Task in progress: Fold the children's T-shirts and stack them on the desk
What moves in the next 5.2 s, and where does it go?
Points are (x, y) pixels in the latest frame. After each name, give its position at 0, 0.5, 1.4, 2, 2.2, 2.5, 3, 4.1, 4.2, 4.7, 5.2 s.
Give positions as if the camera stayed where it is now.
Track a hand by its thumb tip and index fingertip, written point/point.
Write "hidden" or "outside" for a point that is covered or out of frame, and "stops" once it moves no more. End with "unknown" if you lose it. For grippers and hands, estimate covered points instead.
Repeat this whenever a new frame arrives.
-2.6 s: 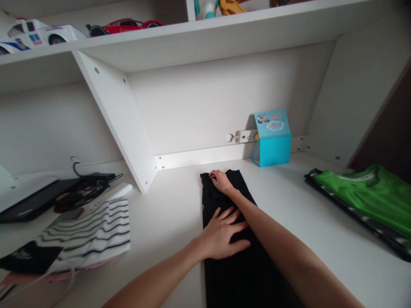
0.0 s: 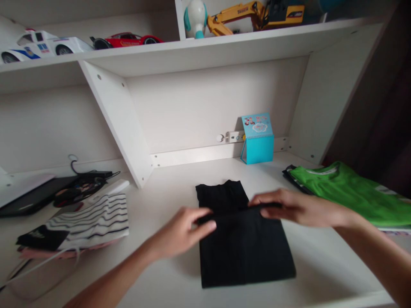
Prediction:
black T-shirt with white lettering: (241, 238) (227, 210) (233, 173) (239, 213) (241, 218) (243, 215) (304, 201) (341, 195) (338, 195) (374, 200) (374, 200)
white T-shirt with black stripes: (83, 224) (83, 224) (83, 224) (83, 224) (83, 224) (83, 224) (83, 224) (83, 224) (83, 224) (87, 222) (227, 209)
left hand: (211, 226)/(217, 224) (204, 183)/(203, 185) (193, 172)/(198, 162) (214, 221)/(221, 214) (206, 212)/(210, 203) (219, 207)/(219, 198) (270, 195)/(259, 174) (167, 192)/(168, 186) (148, 193)/(147, 190) (117, 182)/(113, 178) (237, 228)/(257, 218)

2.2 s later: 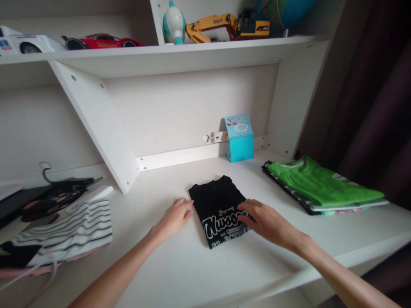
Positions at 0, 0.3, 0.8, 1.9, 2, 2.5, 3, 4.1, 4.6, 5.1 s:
black T-shirt with white lettering: (221, 211) (223, 209) (269, 190) (308, 184) (306, 185) (317, 183) stops
white T-shirt with black stripes: (63, 234) (63, 234) (63, 234) (63, 234) (63, 234) (64, 232) (205, 202) hidden (232, 277) (291, 239)
left hand: (193, 211)/(196, 201) (205, 205)/(205, 196) (248, 189)/(240, 170) (154, 194)/(154, 189) (133, 197)/(133, 194) (98, 188)/(94, 184) (216, 220)/(233, 209) unknown
right hand: (241, 216)/(239, 214) (237, 198)/(238, 195) (285, 175)/(273, 165) (291, 168)/(291, 166) (290, 168)/(289, 165) (257, 169)/(254, 166) (221, 218)/(212, 211) unknown

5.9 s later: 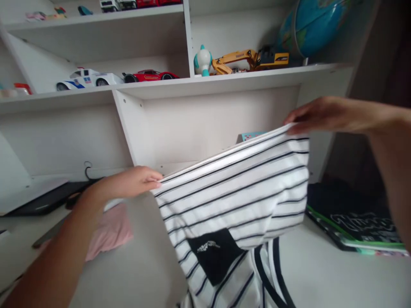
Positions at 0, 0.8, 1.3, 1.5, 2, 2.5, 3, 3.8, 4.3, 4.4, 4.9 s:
white T-shirt with black stripes: (234, 210) (222, 215) (225, 216) (225, 223) (220, 227) (222, 231) (220, 227) (213, 223) (218, 229) stops
left hand: (162, 185)/(151, 192) (177, 263)/(182, 270) (203, 211)/(207, 204) (201, 217)/(205, 209) (170, 184)/(163, 177) (184, 198)/(180, 194) (194, 196)/(190, 189) (194, 196)/(188, 188) (174, 191)/(176, 188) stops
right hand: (306, 92)/(292, 114) (291, 232)/(284, 230) (239, 205)/(238, 196) (239, 212)/(238, 200) unknown

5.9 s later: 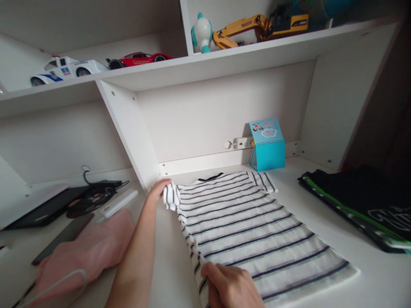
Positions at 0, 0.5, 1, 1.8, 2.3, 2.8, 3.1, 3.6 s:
white T-shirt with black stripes: (244, 235) (254, 230) (257, 230) (256, 233) (254, 232) (243, 239) stops
left hand: (172, 180)/(172, 181) (208, 170)/(208, 170) (210, 195)/(206, 186) (212, 201)/(207, 190) unknown

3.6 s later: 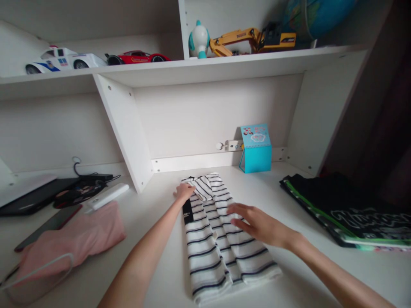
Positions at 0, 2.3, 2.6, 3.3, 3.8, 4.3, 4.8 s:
white T-shirt with black stripes: (222, 235) (216, 245) (219, 245) (220, 226) (218, 212) (229, 226) (227, 224)
right hand: (233, 232)/(226, 223) outside (274, 257)/(255, 245) (233, 197)/(234, 194) (237, 185)/(240, 183) (266, 250)/(256, 244) (251, 234)/(251, 235)

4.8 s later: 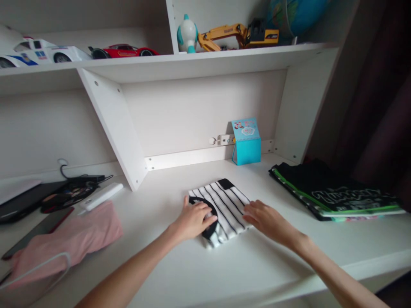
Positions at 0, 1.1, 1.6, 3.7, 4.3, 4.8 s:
white T-shirt with black stripes: (222, 211) (213, 217) (214, 219) (314, 185) (332, 184) (332, 184)
pink T-shirt: (69, 241) (69, 241) (69, 241) hidden (190, 205) (209, 203)
left hand: (216, 217)/(216, 216) (189, 197)/(189, 189) (189, 211)/(187, 202) unknown
right hand: (244, 218)/(244, 220) (233, 206)/(233, 196) (230, 206)/(231, 205) (276, 165)/(275, 158) (215, 199)/(209, 189) (234, 198)/(228, 201)

